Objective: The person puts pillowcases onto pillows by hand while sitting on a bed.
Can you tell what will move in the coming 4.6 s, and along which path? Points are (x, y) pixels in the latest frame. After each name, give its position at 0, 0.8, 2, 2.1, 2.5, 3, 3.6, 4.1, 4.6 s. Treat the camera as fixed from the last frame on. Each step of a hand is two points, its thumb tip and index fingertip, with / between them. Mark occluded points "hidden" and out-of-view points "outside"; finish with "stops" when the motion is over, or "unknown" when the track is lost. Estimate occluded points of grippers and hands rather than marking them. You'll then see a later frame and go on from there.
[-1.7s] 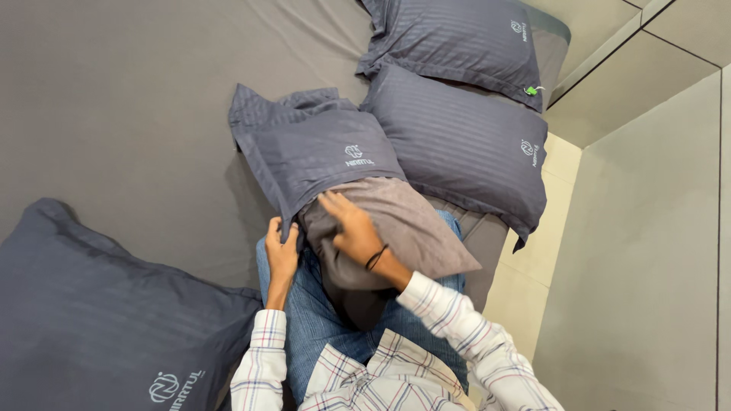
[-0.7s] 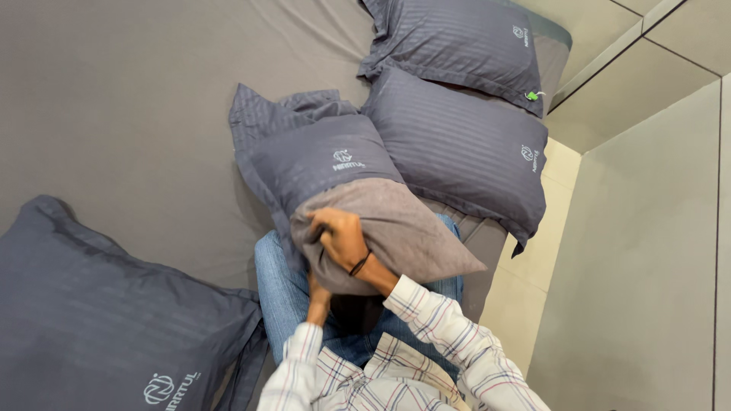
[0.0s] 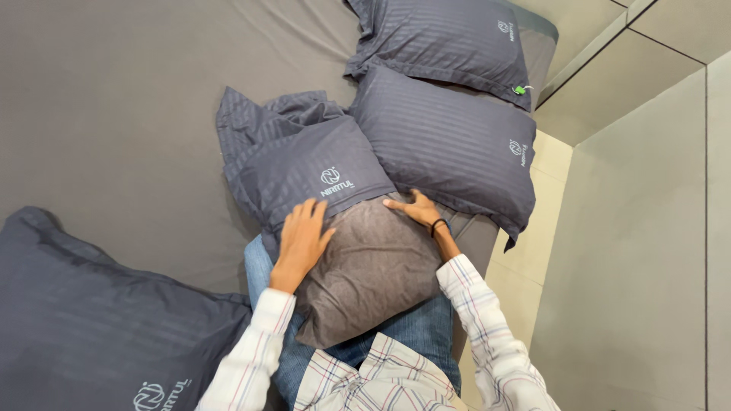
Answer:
brown-gray pillow: (356, 245) (350, 259) (350, 258) (351, 259) (348, 251) (349, 255) (356, 256) stops
dark gray striped pillowcase: (303, 162) (302, 167) (304, 169) (306, 169) (303, 165) (302, 167) (326, 167) (324, 164) (316, 168)
left hand: (333, 226)/(324, 201) (388, 202)/(389, 198) (324, 246)/(294, 212) (324, 236)/(302, 202) (305, 234)/(301, 211) (364, 224)/(348, 183) (370, 204)/(377, 189) (356, 208)/(365, 194) (329, 220)/(334, 204)
right hand: (386, 202)/(413, 187) (376, 214)/(402, 182) (355, 227)/(343, 214) (351, 233)/(343, 222) (384, 205)/(380, 180) (385, 186)/(384, 186) (387, 224)/(392, 226) (392, 207)/(376, 188) (374, 192)/(360, 177)

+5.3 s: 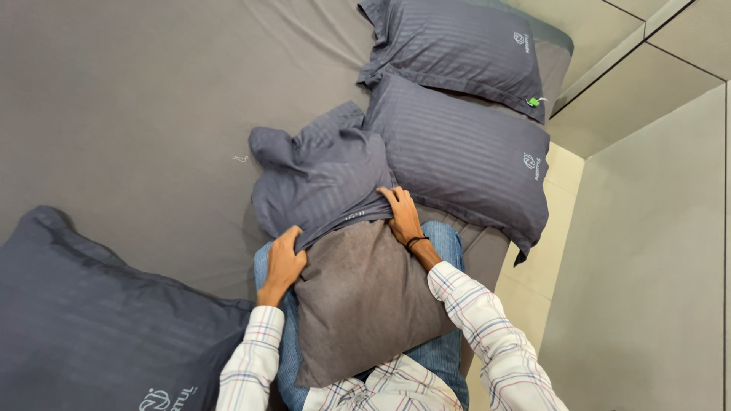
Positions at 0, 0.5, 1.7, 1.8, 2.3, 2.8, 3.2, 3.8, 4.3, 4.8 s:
brown-gray pillow: (360, 272) (358, 274) (359, 271) (360, 269) (366, 275) (371, 276) (365, 288) (363, 280) stops
dark gray striped pillowcase: (322, 180) (325, 184) (319, 182) (318, 181) (323, 186) (324, 189) (319, 195) (321, 188) stops
left hand: (301, 247)/(301, 228) (271, 218)/(264, 217) (295, 234)/(291, 233) (298, 226)/(293, 224) (390, 202)/(391, 201) (381, 217)/(384, 214) (379, 201)/(382, 187) (400, 197)/(385, 178) (370, 215)/(370, 197) (387, 214)/(393, 205)
right hand: (392, 215)/(381, 190) (394, 222)/(387, 205) (398, 207)/(405, 181) (389, 208)/(390, 193) (399, 222)/(393, 209) (401, 221)/(391, 205) (395, 236)/(377, 219) (384, 229)/(399, 215) (361, 252)/(378, 213) (396, 230)/(411, 208)

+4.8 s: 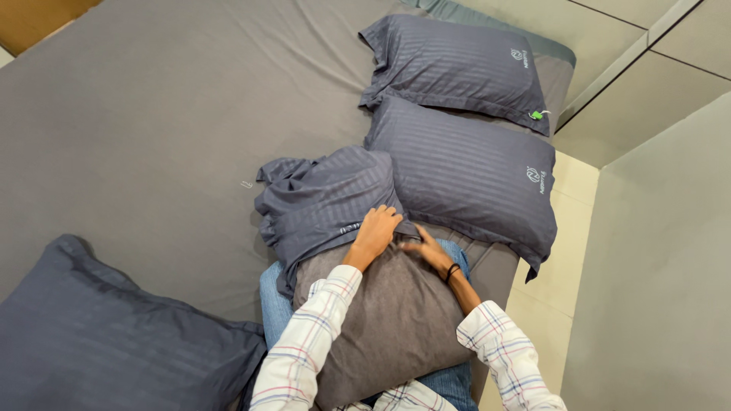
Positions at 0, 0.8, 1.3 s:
brown-gray pillow: (371, 291) (367, 292) (355, 282)
dark gray striped pillowcase: (331, 203) (334, 203) (336, 181)
left hand: (392, 230)/(398, 221) (292, 267)/(289, 244) (298, 212)/(306, 190)
right hand: (401, 246)/(417, 224) (406, 244)/(400, 232) (309, 253)/(326, 193)

